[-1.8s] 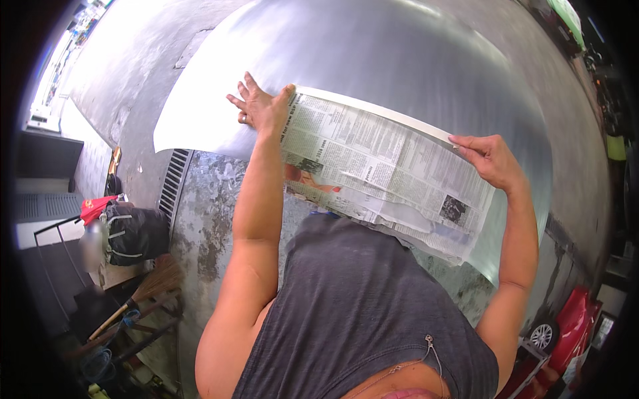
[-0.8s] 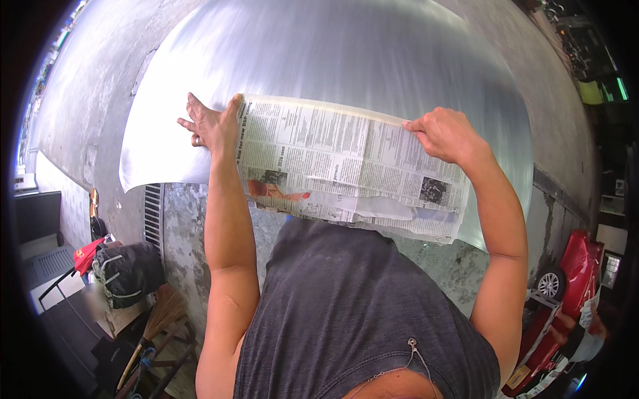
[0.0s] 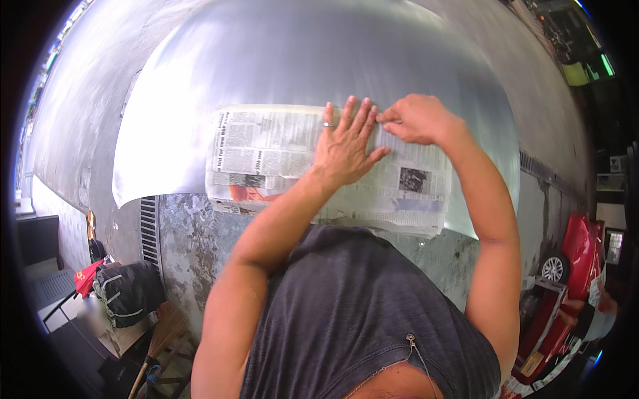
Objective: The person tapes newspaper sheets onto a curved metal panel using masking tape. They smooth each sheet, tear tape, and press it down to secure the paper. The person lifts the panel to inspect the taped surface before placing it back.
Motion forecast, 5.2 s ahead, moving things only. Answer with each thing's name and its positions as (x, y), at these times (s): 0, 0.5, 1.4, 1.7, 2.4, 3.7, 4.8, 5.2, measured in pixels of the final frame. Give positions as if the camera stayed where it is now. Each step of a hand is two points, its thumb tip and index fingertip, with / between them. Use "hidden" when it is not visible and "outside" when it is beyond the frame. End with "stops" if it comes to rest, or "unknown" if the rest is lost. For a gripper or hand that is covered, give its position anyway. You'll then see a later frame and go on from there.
newspaper sheet with taped edge: (324, 165) (341, 165) (340, 165) (342, 166) (338, 163) (458, 185) outside (225, 396)
right hand: (392, 121)/(386, 118) (461, 137)/(462, 136) (454, 137)/(457, 139) (452, 138)/(456, 139) (457, 141)/(456, 139) (504, 176)/(509, 167) outside/(226, 392) (228, 393)/(212, 395)

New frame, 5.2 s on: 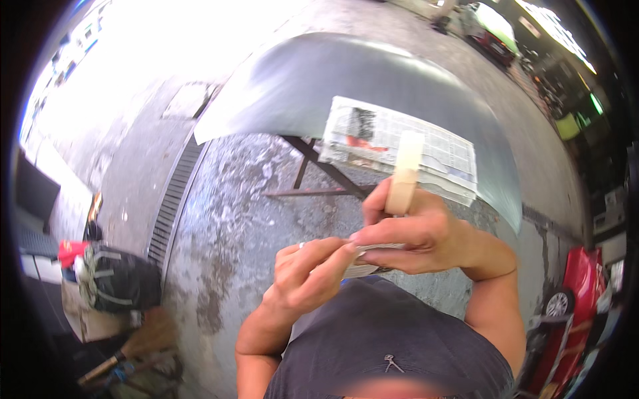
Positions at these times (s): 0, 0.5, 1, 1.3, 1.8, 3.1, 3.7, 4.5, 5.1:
newspaper sheet with taped edge: (367, 261) (436, 284) (499, 303) (526, 308) (546, 288) (500, 229) (474, 207) (478, 200) (492, 237)
roll of masking tape: (404, 174) (471, 219) (531, 292) (563, 307) (586, 255) (516, 178) (510, 182) (501, 187) (510, 215)
left hand: (346, 251)/(353, 241) (418, 262)/(442, 253) (482, 299)/(499, 286) (494, 304)/(497, 298) (508, 295)/(509, 292) (479, 254)/(478, 253) (498, 243)/(502, 242) (510, 235)/(513, 235) (508, 232)/(512, 233)
right hand: (371, 256)/(362, 243) (438, 272)/(445, 263) (507, 312)/(515, 305) (543, 316)/(551, 310) (572, 273)/(574, 265) (517, 177)/(514, 177) (501, 171)/(499, 169) (497, 180)/(496, 177) (498, 220)/(498, 217)

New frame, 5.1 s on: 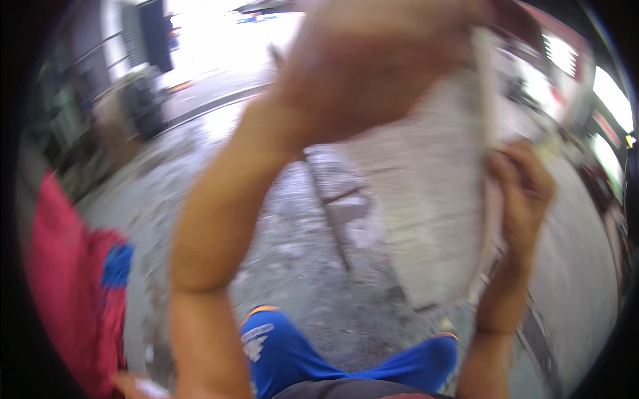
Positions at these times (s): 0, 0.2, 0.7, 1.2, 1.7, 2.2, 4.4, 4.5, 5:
newspaper sheet with taped edge: (434, 185) (447, 210) (467, 178) (505, 116) (522, 123) (528, 117) (533, 126) stops
roll of masking tape: (544, 155) (557, 156) (581, 177) (615, 134) (624, 144) hidden hidden hidden hidden
left hand: (458, 49)/(477, 37) (463, 60)/(461, 55) (446, 63)/(445, 53) outside outside outside outside outside outside
right hand: (491, 161)/(491, 150) (507, 148)/(506, 141) (519, 151)/(528, 143) (544, 88)/(552, 98) (557, 89)/(565, 99) (558, 89)/(568, 100) (561, 72)/(571, 90) (561, 72)/(571, 93) (565, 73)/(569, 88)

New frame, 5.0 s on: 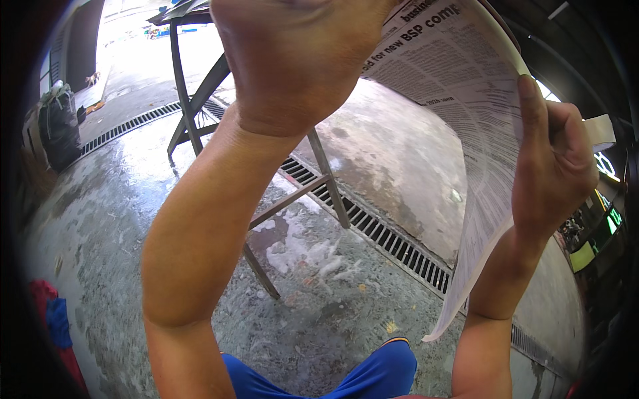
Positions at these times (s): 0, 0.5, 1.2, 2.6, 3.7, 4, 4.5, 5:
newspaper sheet with taped edge: (487, 148) (493, 145) (488, 149) (482, 153) (483, 160) (486, 158) (493, 150) (489, 155)
right hand: (520, 87)/(520, 101) (522, 85)/(525, 102) (520, 87)/(523, 103) (522, 92)/(520, 109) (521, 81)/(521, 114) (522, 80)/(521, 118) stops

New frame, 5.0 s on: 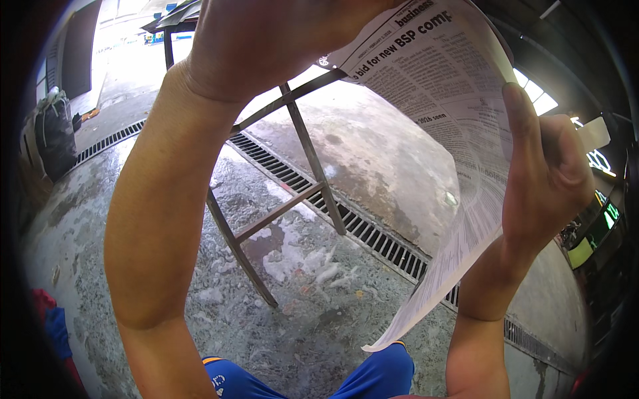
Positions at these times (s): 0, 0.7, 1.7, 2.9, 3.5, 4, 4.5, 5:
newspaper sheet with taped edge: (479, 165) (469, 173) (470, 169) (458, 184) (445, 162) (454, 160) (458, 156) (462, 155)
roll of masking tape: (591, 136) (595, 138) (582, 114) (583, 146) (577, 133) (580, 128) (581, 124) (585, 130)
left hand: outside outside outside (414, 26)/(434, 0) (411, 29)/outside (421, 25)/outside (424, 16)/outside (426, 15)/outside
right hand: (508, 93)/(513, 129) (514, 91)/(525, 139) (506, 80)/(510, 119) (503, 104)/(512, 144) (503, 92)/(505, 136) (509, 83)/(511, 126) (507, 78)/(512, 119) (513, 84)/(516, 120)

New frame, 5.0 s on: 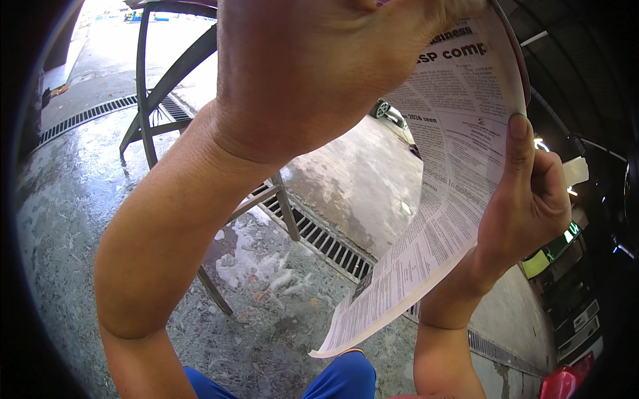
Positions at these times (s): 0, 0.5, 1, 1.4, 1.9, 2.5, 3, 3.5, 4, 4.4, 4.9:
roll of masking tape: (573, 172) (576, 168) (574, 168) (576, 171) (574, 172) (575, 173) (575, 166) (575, 159) (572, 157) (572, 154) (574, 159)
left hand: (453, 37)/(475, 13) (459, 26)/(480, 4) (458, 12)/outside (469, 6)/outside (474, 1)/outside (475, 2)/outside (471, 9)/outside (475, 20)/outside (483, 31)/(500, 3) (492, 31)/outside (500, 38)/(521, 2)
right hand: (512, 118)/(506, 152) (514, 116)/(510, 155) (510, 116)/(506, 156) (510, 119)/(506, 158) (507, 121)/(503, 160) (508, 121)/(505, 161) (510, 117)/(506, 152) (518, 113)/(507, 159) (507, 105)/(505, 167) (508, 101)/(507, 167) (506, 107)/(505, 168)

